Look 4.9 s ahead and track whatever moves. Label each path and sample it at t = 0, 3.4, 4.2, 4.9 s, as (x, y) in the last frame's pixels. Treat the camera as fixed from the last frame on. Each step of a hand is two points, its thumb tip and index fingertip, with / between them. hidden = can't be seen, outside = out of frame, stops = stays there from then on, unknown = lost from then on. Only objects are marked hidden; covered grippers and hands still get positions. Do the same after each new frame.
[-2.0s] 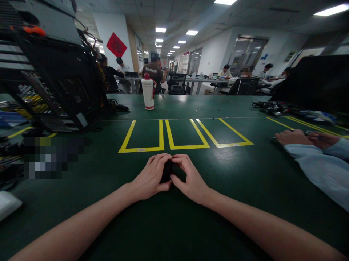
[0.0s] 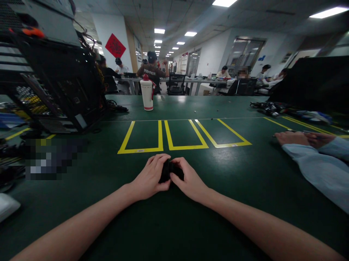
black cylindrical camera lens: (168, 171) (160, 221) (168, 155) (164, 163)
left hand: (170, 181)/(173, 159) (163, 230)/(173, 213) (175, 165)/(173, 145) (170, 172)/(172, 150)
right hand: (173, 174)/(171, 164) (164, 175)/(164, 179) (173, 155)/(171, 151) (169, 159)/(168, 155)

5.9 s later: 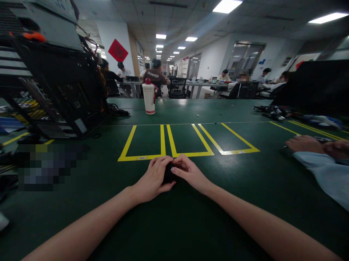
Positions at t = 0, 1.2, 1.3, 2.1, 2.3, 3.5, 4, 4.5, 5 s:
right hand: (174, 170)/(172, 165) (173, 178)/(173, 165) (173, 177)/(171, 163) (172, 175)/(173, 166) (173, 171)/(172, 166) (173, 172)/(172, 166) (172, 177)/(170, 167) (172, 176)/(171, 167) (172, 173)/(170, 166)

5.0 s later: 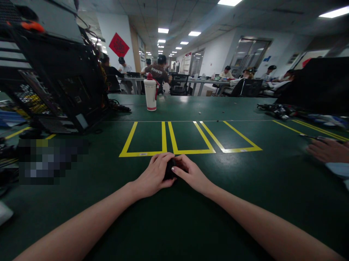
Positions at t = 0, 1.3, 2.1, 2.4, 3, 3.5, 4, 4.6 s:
right hand: (174, 169)/(172, 162) (176, 168)/(174, 162) (177, 173)/(176, 162) (177, 168)/(174, 160) (176, 170)/(175, 160) (177, 168)/(176, 161) (177, 178)/(176, 162) (177, 177)/(176, 162)

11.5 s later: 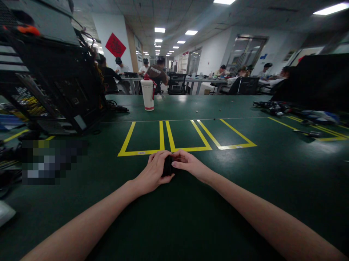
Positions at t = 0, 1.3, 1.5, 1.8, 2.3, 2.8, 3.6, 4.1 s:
right hand: (173, 165)/(172, 158) (173, 165)/(171, 158) (174, 173)/(173, 159) (173, 164)/(173, 159) (173, 171)/(173, 159) stops

